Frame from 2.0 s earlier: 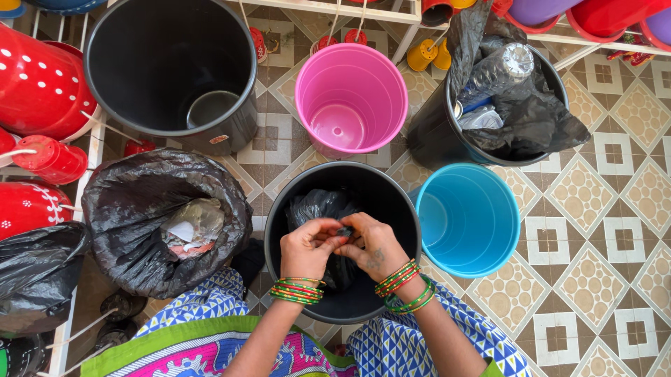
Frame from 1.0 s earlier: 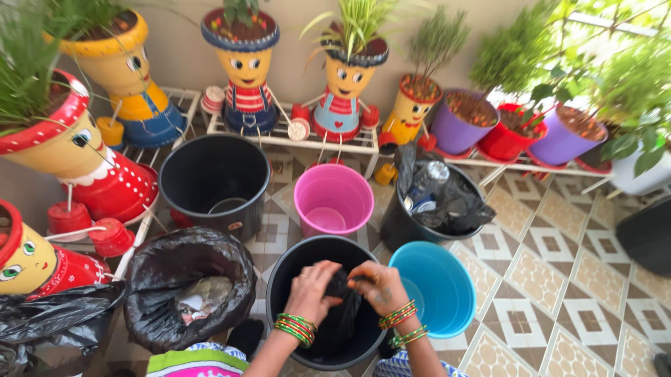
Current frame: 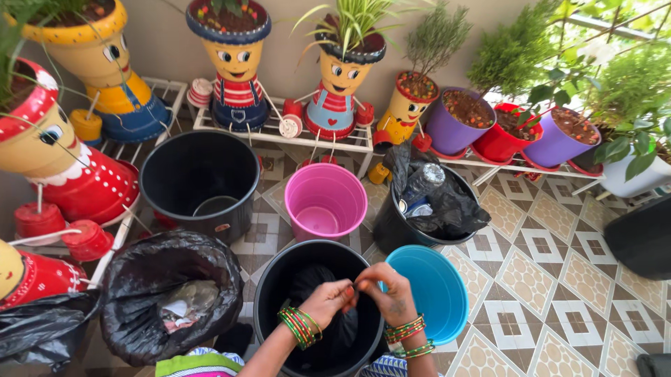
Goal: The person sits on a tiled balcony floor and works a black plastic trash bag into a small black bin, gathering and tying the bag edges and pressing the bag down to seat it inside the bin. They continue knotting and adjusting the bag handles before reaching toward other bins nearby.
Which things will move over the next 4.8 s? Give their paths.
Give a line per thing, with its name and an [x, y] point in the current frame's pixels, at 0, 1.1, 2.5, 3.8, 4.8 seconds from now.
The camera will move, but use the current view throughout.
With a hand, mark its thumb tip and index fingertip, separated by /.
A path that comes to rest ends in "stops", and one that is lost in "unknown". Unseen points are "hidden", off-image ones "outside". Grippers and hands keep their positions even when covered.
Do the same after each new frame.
black plastic trash bag: [333, 316] [337, 304] [330, 308] [343, 301] [349, 300]
left hand: [355, 288]/[353, 304] [343, 274]/[340, 284] [337, 294]/[327, 289] [333, 291]/[332, 285] [319, 284]/[314, 276]
right hand: [359, 284]/[363, 281] [362, 296]/[358, 290] [341, 318]/[347, 291] [359, 306]/[357, 283] [382, 283]/[385, 280]

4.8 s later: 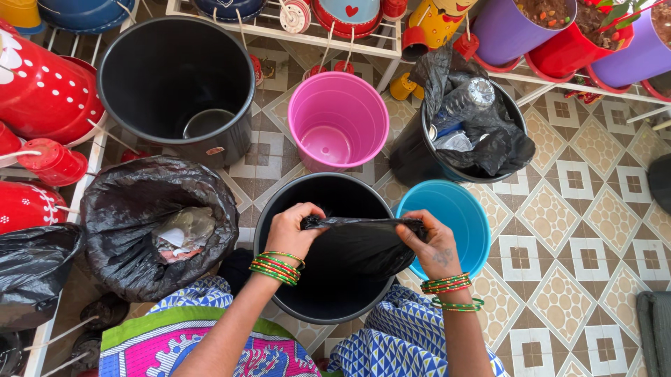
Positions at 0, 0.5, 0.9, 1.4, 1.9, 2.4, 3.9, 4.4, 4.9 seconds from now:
black plastic trash bag: [359, 246] [351, 253] [351, 258] [348, 262] [343, 257] [339, 259] [339, 262] [340, 258] [338, 267]
left hand: [325, 226]/[320, 218] [340, 234]/[335, 225] [313, 231]/[315, 222] [322, 233]/[327, 226] [299, 223]/[303, 216] [300, 228]/[307, 218] [300, 232]/[293, 226] [292, 216]/[296, 208] [306, 208]/[305, 198]
right hand: [399, 229]/[402, 226] [359, 247]/[371, 217] [375, 238]/[374, 231] [349, 259]/[356, 216] [363, 236]/[363, 231] [351, 249]/[359, 207] [336, 233]/[338, 227] [339, 231]/[339, 223] [319, 249]/[319, 240]

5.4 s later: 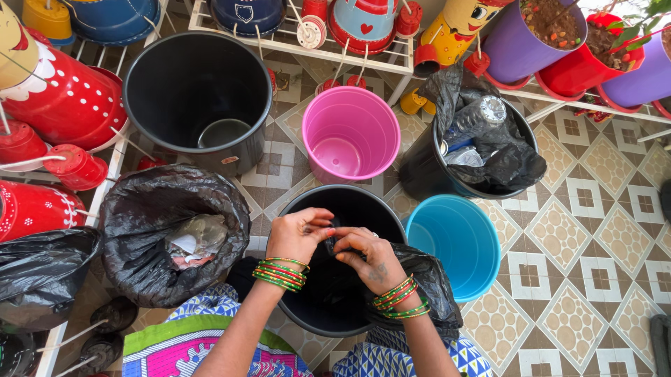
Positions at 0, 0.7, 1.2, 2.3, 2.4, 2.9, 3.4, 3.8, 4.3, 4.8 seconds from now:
black plastic trash bag: [351, 278] [352, 275] [348, 277] [347, 275] [347, 275] [344, 276] [344, 275] [343, 275] [339, 273] [335, 274]
left hand: [329, 230]/[330, 215] [332, 245]/[345, 221] [333, 231]/[327, 201] [335, 241]/[336, 204] [334, 239]/[335, 204] [327, 231]/[324, 198] [332, 240]/[330, 202] [328, 238]/[328, 203] [324, 232]/[312, 203] [326, 238]/[319, 208]
right hand: [339, 260]/[339, 251] [351, 237]/[351, 230] [339, 239]/[339, 233] [344, 238]/[348, 231] [345, 239]/[350, 226] [342, 248]/[349, 221] [344, 238]/[346, 233] [342, 239]/[344, 228] [332, 248]/[332, 240] [332, 247]/[338, 234]

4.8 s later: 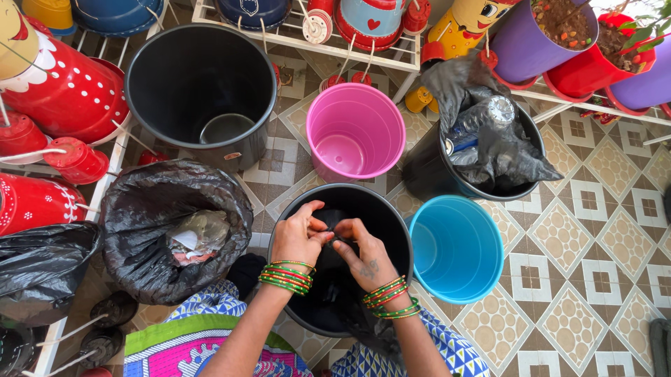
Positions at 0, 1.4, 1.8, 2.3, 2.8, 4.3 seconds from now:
black plastic trash bag: [338, 270] [381, 243] [385, 251] [350, 269] [345, 270] [340, 265]
right hand: [335, 244]/[342, 231] [348, 242]/[353, 213] [332, 244]/[341, 224] [343, 240]/[346, 231] [342, 242]/[348, 233] [340, 247]/[348, 222]

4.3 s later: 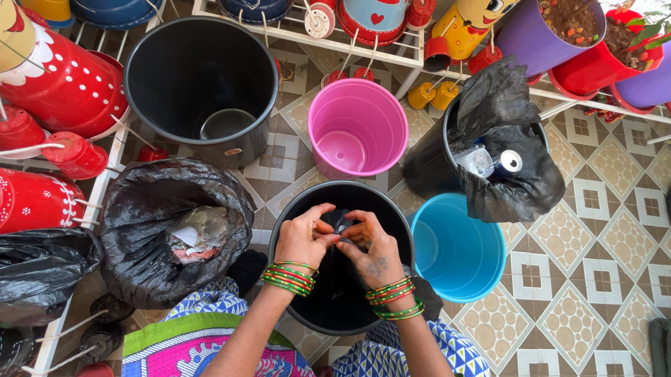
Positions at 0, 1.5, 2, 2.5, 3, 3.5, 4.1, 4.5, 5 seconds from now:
left hand: [338, 237]/[334, 206] [343, 242]/[328, 205] [334, 234]/[333, 209] [338, 228]/[321, 204] [337, 238]/[332, 206] [336, 240]/[335, 201] [329, 226]/[311, 190] [328, 229]/[310, 189] [342, 244]/[327, 193]
right hand: [341, 244]/[350, 219] [341, 242]/[347, 226] [349, 237]/[355, 231] [334, 240]/[339, 227] [349, 239]/[349, 231] [348, 244]/[351, 229] [335, 244]/[340, 232] [345, 243]/[340, 231] [345, 237]/[347, 228]

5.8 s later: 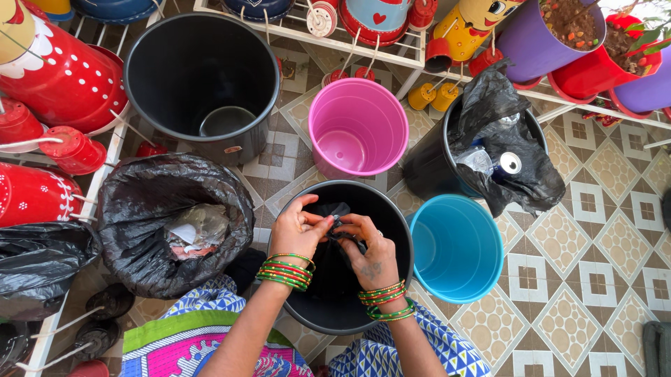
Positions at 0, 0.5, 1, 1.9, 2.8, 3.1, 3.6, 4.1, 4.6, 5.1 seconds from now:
black plastic trash bag: [333, 253] [338, 253] [333, 254] [343, 252] [337, 272] [347, 267] [352, 262] [355, 253] [344, 245] [347, 249]
left hand: [331, 220]/[318, 198] [336, 232]/[327, 200] [332, 226]/[320, 198] [350, 220]/[339, 194] [390, 282]/[397, 273] [394, 282]/[389, 280] [393, 262]/[386, 273] [375, 219]/[373, 237] [378, 220]/[378, 239] [388, 240]/[388, 255]
right hand: [343, 240]/[345, 218] [345, 233]/[350, 225] [340, 233]/[342, 224] [355, 228]/[357, 221] [402, 269]/[400, 264] [422, 268]/[422, 261] [455, 240]/[458, 236] [399, 268]/[426, 249] [365, 267]/[377, 257] [378, 254]/[386, 242]

